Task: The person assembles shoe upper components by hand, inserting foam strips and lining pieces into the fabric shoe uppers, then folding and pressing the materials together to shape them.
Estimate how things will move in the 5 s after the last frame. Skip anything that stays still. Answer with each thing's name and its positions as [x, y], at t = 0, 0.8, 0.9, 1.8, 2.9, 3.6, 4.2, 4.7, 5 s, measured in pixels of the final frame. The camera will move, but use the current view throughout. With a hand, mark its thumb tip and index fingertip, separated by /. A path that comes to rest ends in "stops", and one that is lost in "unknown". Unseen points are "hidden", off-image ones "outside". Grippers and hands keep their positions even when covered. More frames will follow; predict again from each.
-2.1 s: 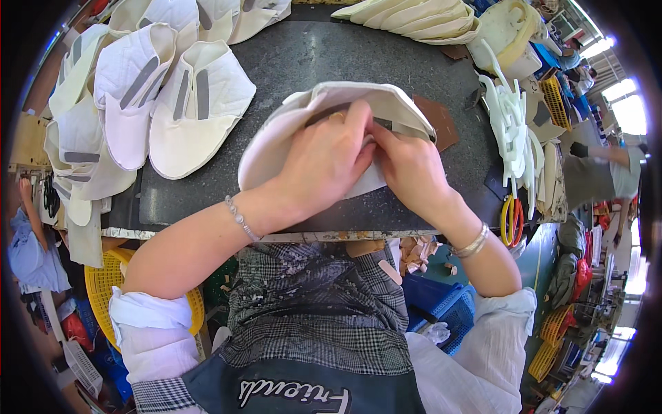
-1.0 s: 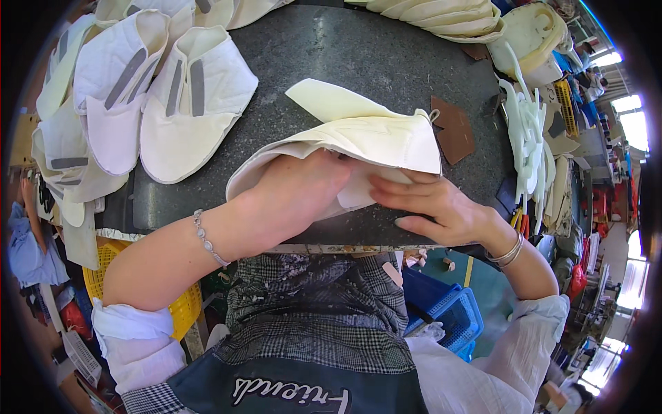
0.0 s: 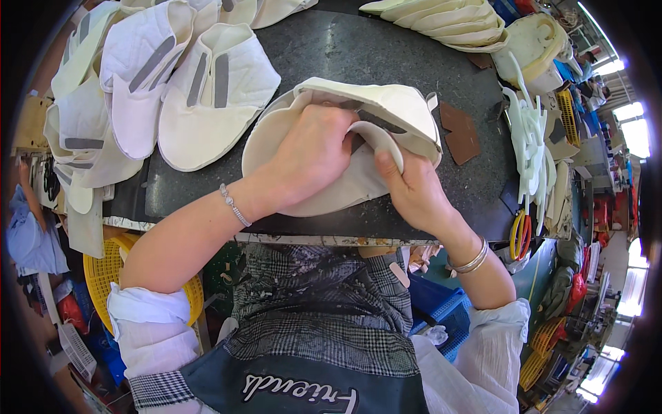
cream shoe upper with heel loop: [346, 150] [336, 158] [333, 161] [407, 147] [401, 110] [454, 148] [418, 169] [393, 199] [389, 181]
left hand: [347, 135]/[356, 124] [320, 246]/[345, 204] [318, 245]/[342, 208] [360, 220]/[362, 206] [397, 154]/[402, 86] [427, 84]/[412, 83] [422, 109]/[411, 93] [411, 79]/[410, 83] [390, 79]/[376, 46]
right hand: [376, 155]/[373, 130] [360, 226]/[356, 156] [346, 251]/[352, 165] [440, 172]/[419, 130] [464, 236]/[423, 145] [500, 183]/[488, 125] [488, 179]/[446, 118] [467, 201]/[432, 141] [445, 169]/[412, 133]

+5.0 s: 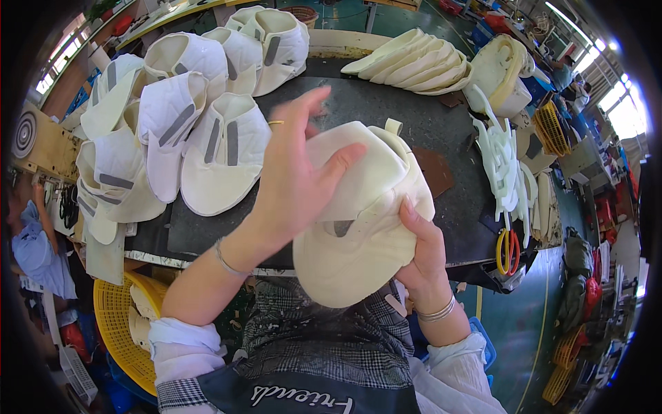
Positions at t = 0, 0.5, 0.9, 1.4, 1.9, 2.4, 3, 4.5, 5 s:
cream shoe upper with heel loop: [364, 215] [382, 180] [372, 189] [374, 199] [388, 201] [325, 176] [323, 180] [382, 167] [394, 169]
left hand: [354, 139]/[342, 114] [375, 209]/[374, 182] [361, 220]/[377, 192] [381, 224]/[374, 210] [374, 200]/[387, 183] [339, 244]/[353, 234] [327, 235]/[325, 227] [328, 187]/[340, 162] [366, 219]/[369, 185]
right hand: [408, 200]/[384, 176] [399, 197]/[387, 168] [402, 190]/[377, 172] [407, 190]/[387, 172] [429, 195]/[409, 169] [372, 245]/[377, 224] [363, 239]/[365, 231] [362, 186]/[358, 173] [393, 251]/[378, 229]

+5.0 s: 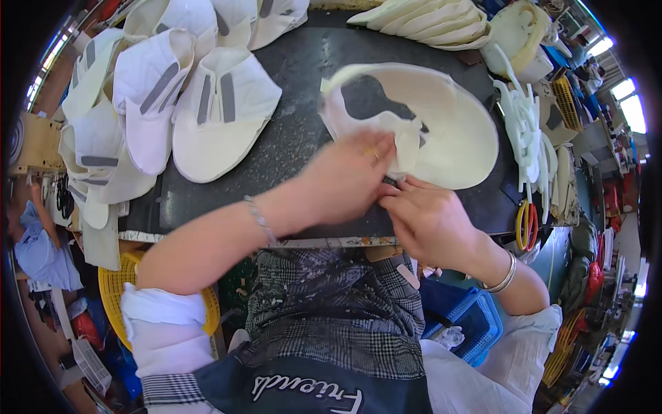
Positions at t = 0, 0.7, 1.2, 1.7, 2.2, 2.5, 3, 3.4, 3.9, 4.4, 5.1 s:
cream shoe upper with heel loop: [412, 126] [408, 129] [406, 140] [405, 142] [402, 136] [399, 143] [393, 140] [386, 143] [329, 111] [359, 133] [391, 8]
white shoe upper with grey strips: [222, 114] [222, 114] [222, 114] [222, 114] [222, 114] [222, 114] [222, 114] [222, 114] [222, 114] [222, 114] [295, 135]
left hand: [380, 182]/[383, 143] [396, 177]/[400, 140] [373, 116]/[373, 109] [371, 160]/[395, 128] [368, 166]/[389, 135] [332, 146]/[357, 92] [335, 141]/[364, 119] [385, 172]/[403, 149] [306, 127]/[314, 95] [298, 186]/[335, 161] [332, 163]/[337, 155]
right hand: [410, 219]/[393, 193] [414, 147]/[425, 120] [411, 148]/[432, 120] [432, 156]/[418, 145] [404, 157]/[401, 132] [376, 209]/[367, 147] [467, 227]/[465, 207] [418, 220]/[434, 183] [444, 235]/[419, 230] [359, 41]/[359, 31] [401, 10]/outside

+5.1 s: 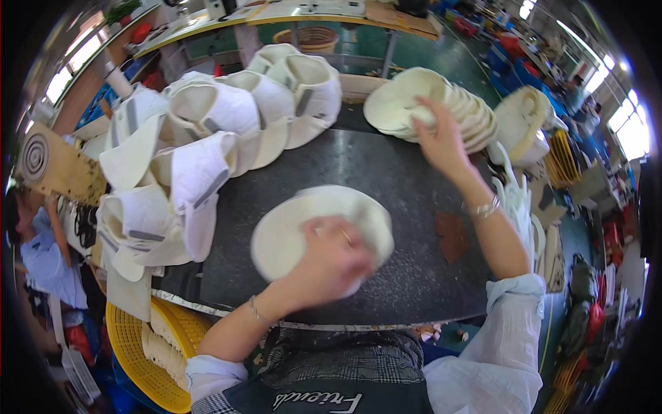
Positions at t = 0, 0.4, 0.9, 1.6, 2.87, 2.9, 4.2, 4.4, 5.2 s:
white shoe upper with grey strips: [321, 238] [392, 228] [383, 226] [383, 226] [383, 226] [383, 226] [373, 256] [378, 259] [364, 260]
white foam strip: hidden [529, 239] [538, 231] [532, 234] [392, 318] [395, 311] [317, 276] [322, 275] [359, 309]
left hand: [351, 268]/[356, 262] [354, 278]/[400, 260] [472, 261]/[494, 242] [474, 257]/[492, 242] [380, 321]/[382, 310] [379, 321]/[381, 310] [340, 317]/[357, 316] [333, 317]/[354, 314] [363, 317]/[365, 304]
right hand: [416, 123]/[421, 101] [516, 232]/[525, 222] [517, 244]/[525, 241] [520, 235]/[523, 234] [413, 323]/[415, 304] [418, 318]/[420, 299] [388, 300]/[377, 286] [381, 300]/[372, 289] [401, 315]/[393, 297]

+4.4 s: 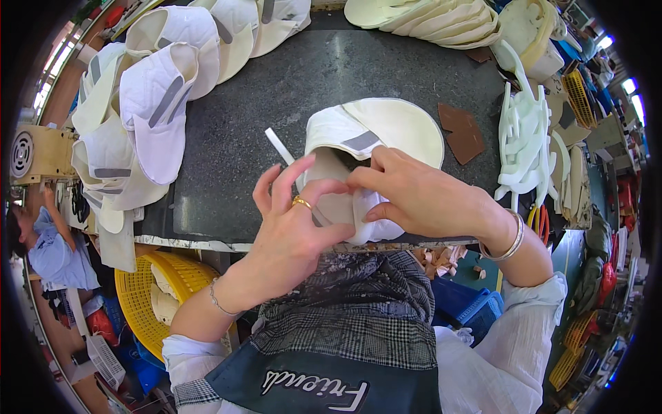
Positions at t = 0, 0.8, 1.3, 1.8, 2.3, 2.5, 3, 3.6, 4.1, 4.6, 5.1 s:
white shoe upper with grey strips: [370, 157] [351, 158] [350, 161] [398, 210] [371, 208] [360, 202] [356, 271] [473, 117] [392, 181] [414, 139] [379, 169]
white foam strip: [298, 178] [347, 220] [362, 219] [361, 178] [360, 141] [351, 134] hidden hidden hidden hidden hidden
left hand: [317, 234]/[341, 227] [354, 232]/[350, 209] [340, 222]/[339, 200] [357, 226]/[356, 214] [328, 204]/[342, 175] [308, 190]/[313, 168] [293, 193]/[317, 208] [396, 161]/[406, 96] [350, 107]/[374, 114] [264, 90]/[267, 75] [359, 102]/[360, 102]
right hand: [375, 208]/[362, 192] [404, 230]/[390, 202] [400, 227]/[400, 217] [440, 250]/[445, 206] [364, 132]/[377, 90] [400, 179]/[410, 130] [441, 240]/[395, 251] [407, 213]/[411, 178] [474, 163]/[423, 138] [478, 185]/[456, 153] [385, 235]/[354, 172]

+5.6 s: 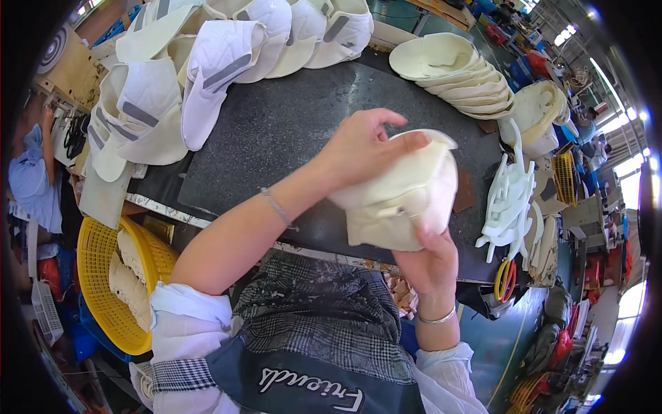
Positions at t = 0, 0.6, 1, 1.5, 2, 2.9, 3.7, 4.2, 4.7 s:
white shoe upper with grey strips: [401, 191] [416, 204] [423, 236] [451, 186] [414, 212] [424, 178] [423, 186] [438, 171] [441, 187]
left hand: [410, 143]/[402, 148] [415, 166]/[403, 167] [433, 194]/[422, 192] [422, 213]/[436, 171] [411, 222]/[413, 197] [374, 231]/[393, 193] [389, 203]/[403, 178] [384, 199]/[386, 172] [399, 235]/[406, 218]
right hand: [421, 230]/[410, 184] [437, 245]/[429, 201] [446, 274]/[430, 215] [436, 230]/[438, 184] [425, 232]/[425, 190] [461, 218]/[432, 175] [453, 220]/[430, 175] [457, 201]/[451, 163] [467, 206]/[463, 166]

